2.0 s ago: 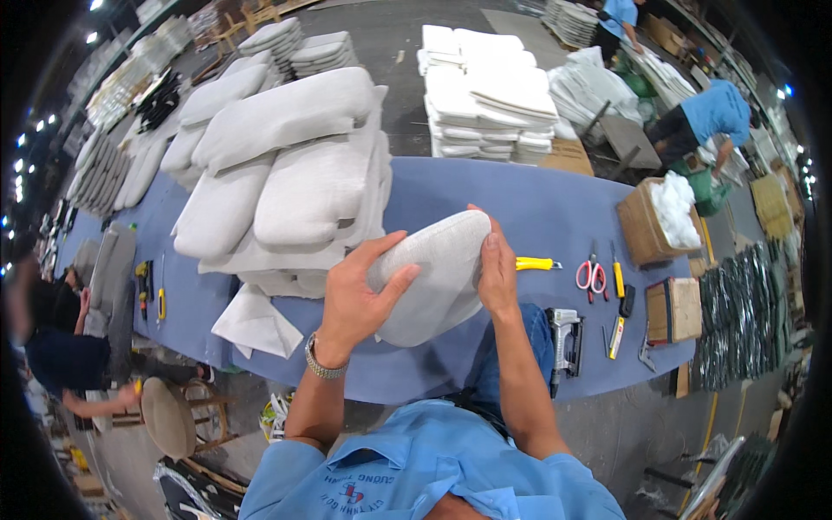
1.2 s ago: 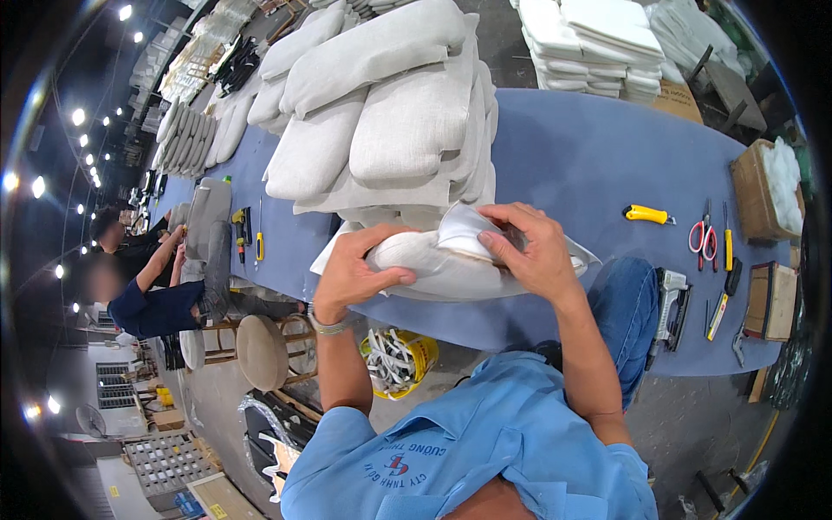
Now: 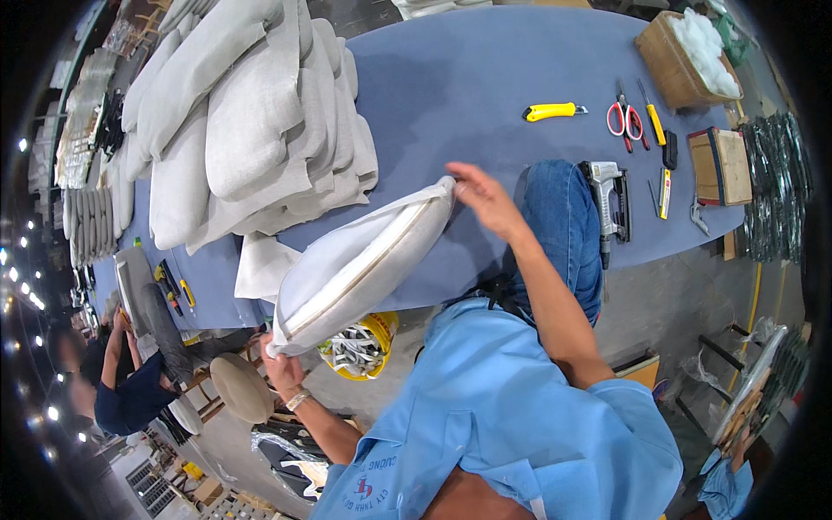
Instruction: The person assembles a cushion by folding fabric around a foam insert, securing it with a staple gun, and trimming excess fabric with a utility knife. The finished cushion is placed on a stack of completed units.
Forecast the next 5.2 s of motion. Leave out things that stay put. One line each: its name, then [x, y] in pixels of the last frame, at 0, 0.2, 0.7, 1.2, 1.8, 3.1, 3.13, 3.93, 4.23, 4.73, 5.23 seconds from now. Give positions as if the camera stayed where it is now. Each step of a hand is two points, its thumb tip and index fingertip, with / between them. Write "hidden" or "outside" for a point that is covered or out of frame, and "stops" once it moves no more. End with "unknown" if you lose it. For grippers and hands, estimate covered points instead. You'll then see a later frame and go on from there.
oblong light gray fabric-covered cushion: [363, 270] [363, 277] [370, 276] [404, 250] [447, 195] [432, 236] [433, 238] [453, 240] [452, 248] [453, 242] [449, 231]
left hand: [275, 360]/[272, 335] [263, 354]/[287, 344] [268, 346]/[294, 344] [269, 312]/[306, 306] [382, 253]/[352, 234] [365, 281]/[356, 276] [365, 281]/[356, 279] [346, 277]/[339, 273] [349, 290]/[341, 283] [342, 287]/[340, 283] [336, 281]/[334, 269]
right hand: [459, 183]/[450, 166] [424, 214]/[416, 184] [407, 204]/[422, 207] [516, 145]/[515, 153] [528, 114]/[533, 125] [521, 157]/[524, 159] [522, 159]/[526, 161] [350, 281]/[345, 266] [353, 282]/[349, 272] [345, 283]/[344, 273] [341, 271]/[341, 262]

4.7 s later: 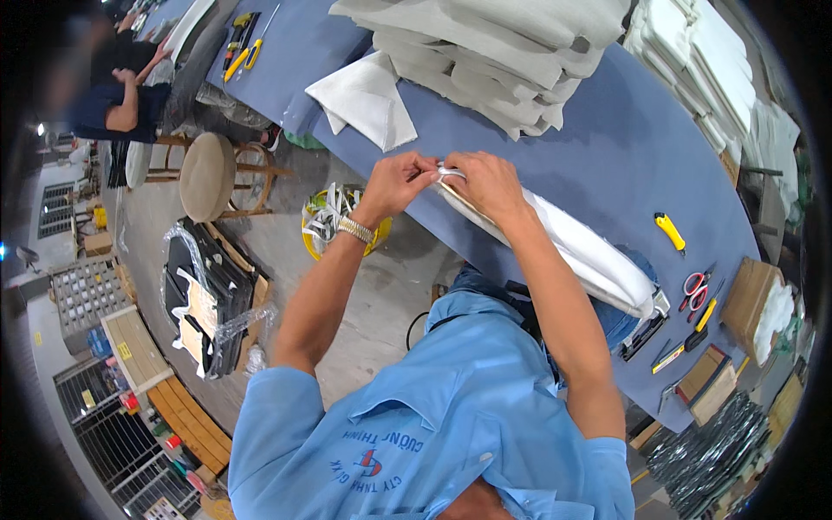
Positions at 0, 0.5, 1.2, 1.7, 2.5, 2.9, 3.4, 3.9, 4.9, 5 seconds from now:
oblong light gray fabric-covered cushion: [559, 240] [564, 231] [573, 203] [574, 202] [567, 218] [562, 232] [555, 237] stops
left hand: [433, 176]/[431, 171] [435, 166]/[441, 156] [462, 171]/[461, 149] [465, 164]/[464, 146] [457, 190]/[451, 179] [450, 205]/[438, 191] [437, 208]/[430, 199] [442, 213]/[435, 199] stops
right hand: [446, 176]/[452, 168] [452, 164]/[457, 157] [483, 152]/[486, 149] [480, 154]/[477, 148] [460, 184]/[463, 177] [475, 210]/[472, 193] [462, 221]/[465, 207] [462, 214]/[460, 201] [452, 207]/[459, 201] [453, 202]/[461, 198]

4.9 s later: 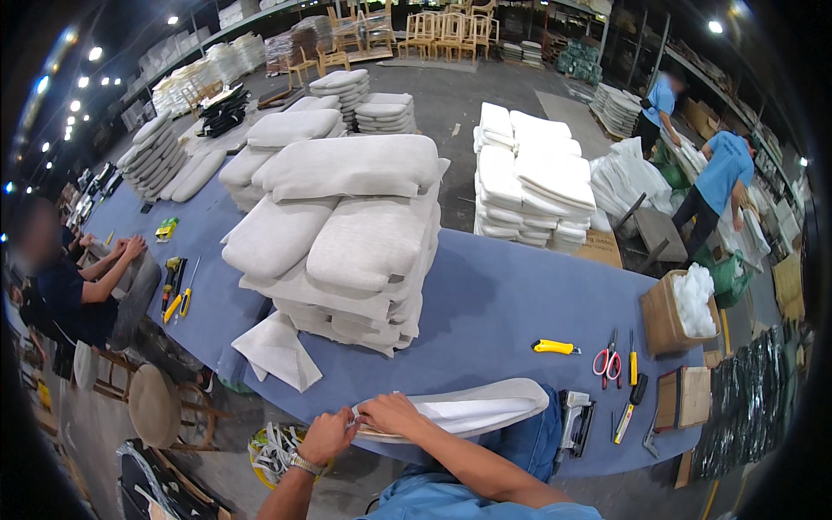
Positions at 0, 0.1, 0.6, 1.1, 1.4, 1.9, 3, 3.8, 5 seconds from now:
oblong light gray fabric-covered cushion: [454, 412] [454, 410] [440, 381] [435, 384] [452, 384] [455, 417] [455, 425] [466, 418] [469, 409]
left hand: [357, 427]/[348, 418] [357, 424]/[348, 416] [345, 387]/[342, 382] [324, 390]/[316, 382] [334, 388]/[326, 382] [346, 435]/[339, 432] [393, 447]/[383, 435] [397, 432]/[388, 426] [365, 393]/[360, 383]
right hand: [360, 420]/[365, 414] [359, 416]/[366, 411] [420, 376]/[422, 365] [534, 357]/[510, 357] [529, 366]/[510, 366] [530, 375]/[514, 388] [535, 375]/[538, 379] [408, 421]/[412, 415] [381, 392]/[374, 384]

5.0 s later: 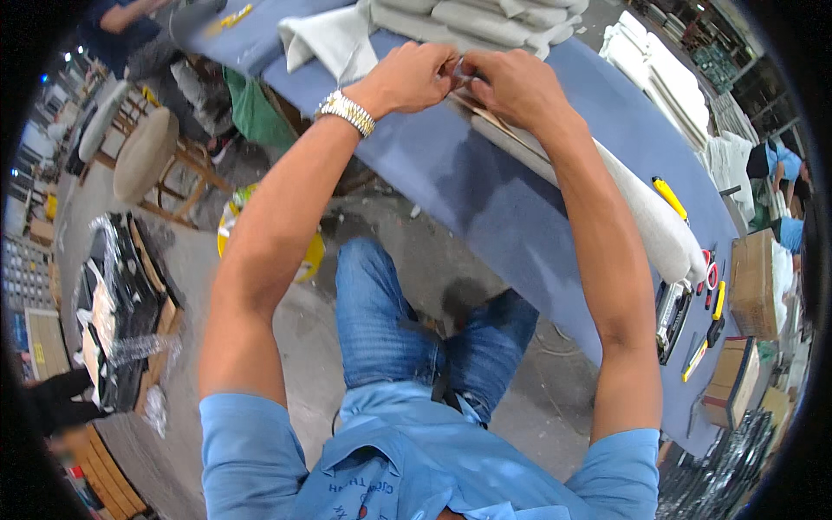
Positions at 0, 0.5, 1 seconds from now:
oblong light gray fabric-covered cushion: [591, 175] [585, 181] [567, 189]
left hand: [449, 80]/[448, 65] [443, 122]/[427, 109] [440, 159]/[438, 136]
right hand: [477, 84]/[469, 72] [451, 123]/[448, 103] [441, 148]/[429, 110]

